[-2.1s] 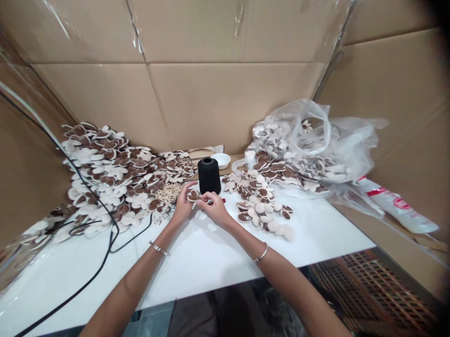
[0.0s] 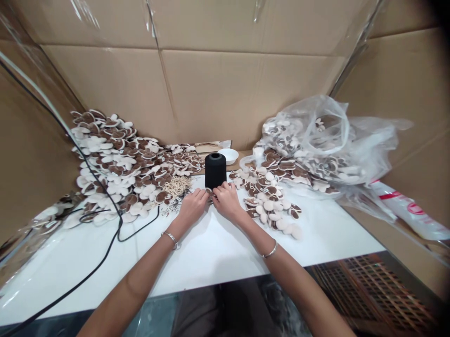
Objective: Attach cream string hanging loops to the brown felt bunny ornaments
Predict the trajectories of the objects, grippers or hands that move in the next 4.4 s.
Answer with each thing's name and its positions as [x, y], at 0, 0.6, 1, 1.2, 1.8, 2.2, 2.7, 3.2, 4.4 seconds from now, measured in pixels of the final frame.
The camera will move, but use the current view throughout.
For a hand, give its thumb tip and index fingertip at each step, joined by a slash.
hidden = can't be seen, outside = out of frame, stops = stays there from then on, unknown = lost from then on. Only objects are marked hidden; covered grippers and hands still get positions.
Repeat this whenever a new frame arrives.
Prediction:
brown felt bunny ornament: [211, 195] [205, 199] [203, 202] [203, 202] [204, 201] [203, 201] [201, 204] [199, 201] [195, 198]
left hand: [207, 198]/[208, 200] [204, 200]/[203, 202] [204, 197]/[202, 191] [204, 196]/[200, 204] [206, 200]/[204, 201] [201, 195]/[203, 201] [201, 198]/[200, 205] [203, 201]/[200, 206] [193, 203]/[195, 196]
right hand: [213, 196]/[213, 197] [207, 202]/[208, 202] [206, 203]/[207, 202] [206, 203]/[207, 201] [207, 197]/[206, 202] [207, 196]/[205, 202] [206, 199]/[208, 203] [203, 193]/[199, 194] [197, 196]/[200, 201]

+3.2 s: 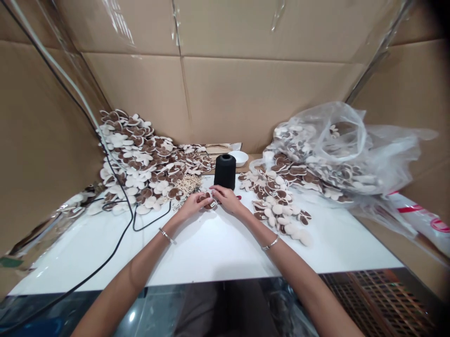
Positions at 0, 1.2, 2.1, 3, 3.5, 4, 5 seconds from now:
left hand: [213, 199]/[210, 204] [204, 200]/[205, 194] [205, 203]/[202, 197] [207, 201]/[205, 199] [208, 201]/[206, 201] stops

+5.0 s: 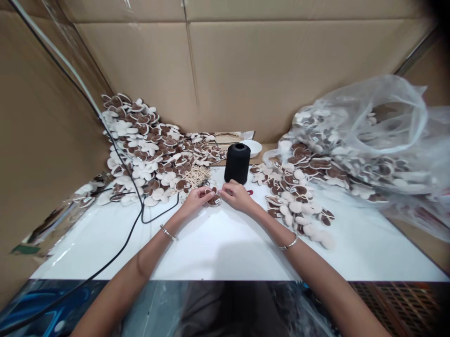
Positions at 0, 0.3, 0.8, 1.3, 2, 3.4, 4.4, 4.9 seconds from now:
brown felt bunny ornament: [213, 197] [213, 197] [211, 194] [216, 197] [221, 197] [188, 158] hidden hidden
red thread snips: [248, 193] [248, 193] [240, 197] [237, 194] [238, 198] [241, 187] [246, 188] [246, 188]
left hand: [216, 194]/[215, 197] [216, 194]/[215, 198] [213, 190]/[212, 196] [214, 195]/[214, 193] [216, 199]/[214, 192] [192, 156]/[188, 156] unknown
right hand: [220, 191]/[224, 197] [222, 190]/[226, 196] [248, 199]/[238, 192] [237, 196]/[234, 196] [228, 189]/[234, 203] [238, 191]/[237, 189] [269, 183]/[270, 176] [264, 168]/[265, 167]

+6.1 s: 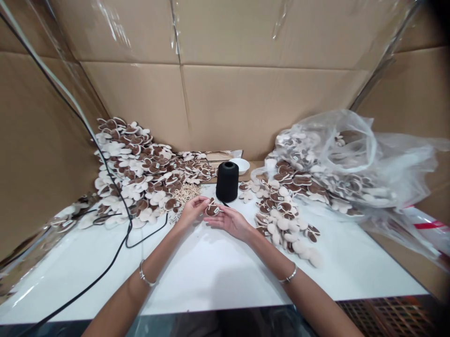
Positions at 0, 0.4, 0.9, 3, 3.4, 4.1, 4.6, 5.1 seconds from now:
left hand: [211, 201]/[210, 202] [212, 202]/[210, 202] [209, 201]/[208, 201] [213, 209]/[214, 214] [212, 204]/[212, 213] [212, 201]/[212, 211] [214, 197]/[215, 209] [215, 208]/[216, 202]
right hand: [219, 208]/[213, 205] [219, 208]/[214, 203] [219, 210]/[213, 203] [216, 205]/[216, 217] [216, 202]/[216, 211] [215, 202]/[214, 210] [219, 198]/[220, 209] [219, 199]/[219, 211]

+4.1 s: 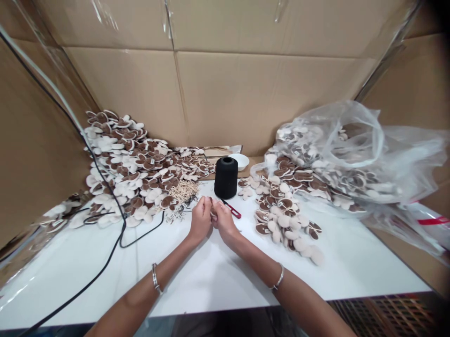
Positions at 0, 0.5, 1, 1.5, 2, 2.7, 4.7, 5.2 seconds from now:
brown felt bunny ornament: [212, 211] [217, 206] [218, 205] [220, 207] [217, 208] [221, 205] [216, 208] [217, 208]
left hand: [210, 198]/[210, 209] [212, 194]/[213, 207] [213, 205]/[214, 199] [214, 207]/[214, 212] [215, 201]/[213, 214] [220, 204]/[217, 216] [213, 200]/[212, 212] [214, 200]/[213, 212]
right hand: [214, 199]/[212, 208] [217, 195]/[218, 207] [217, 196]/[218, 208] [220, 199]/[221, 212] [221, 199]/[219, 209] [224, 197]/[219, 208] [220, 199]/[220, 213] [220, 199]/[221, 211]

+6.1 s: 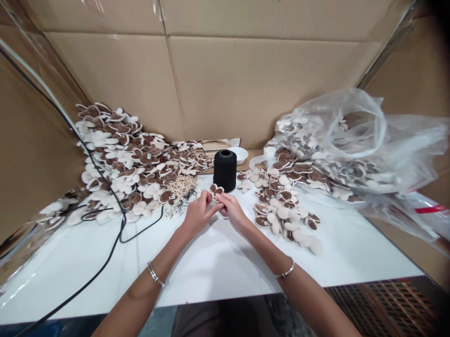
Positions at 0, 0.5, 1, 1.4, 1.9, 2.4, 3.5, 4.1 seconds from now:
brown felt bunny ornament: [216, 192] [215, 200] [215, 200] [217, 201] [215, 203] [215, 205] [214, 200] [213, 198]
cream string loop: hidden hidden hidden hidden hidden hidden [174, 184] [210, 196]
left hand: [220, 203]/[210, 205] [214, 203]/[208, 209] [212, 202]/[212, 207] [213, 197]/[211, 211] [214, 198]/[214, 210] [212, 197]/[212, 210] [176, 183]/[176, 183] [212, 196]/[210, 202]

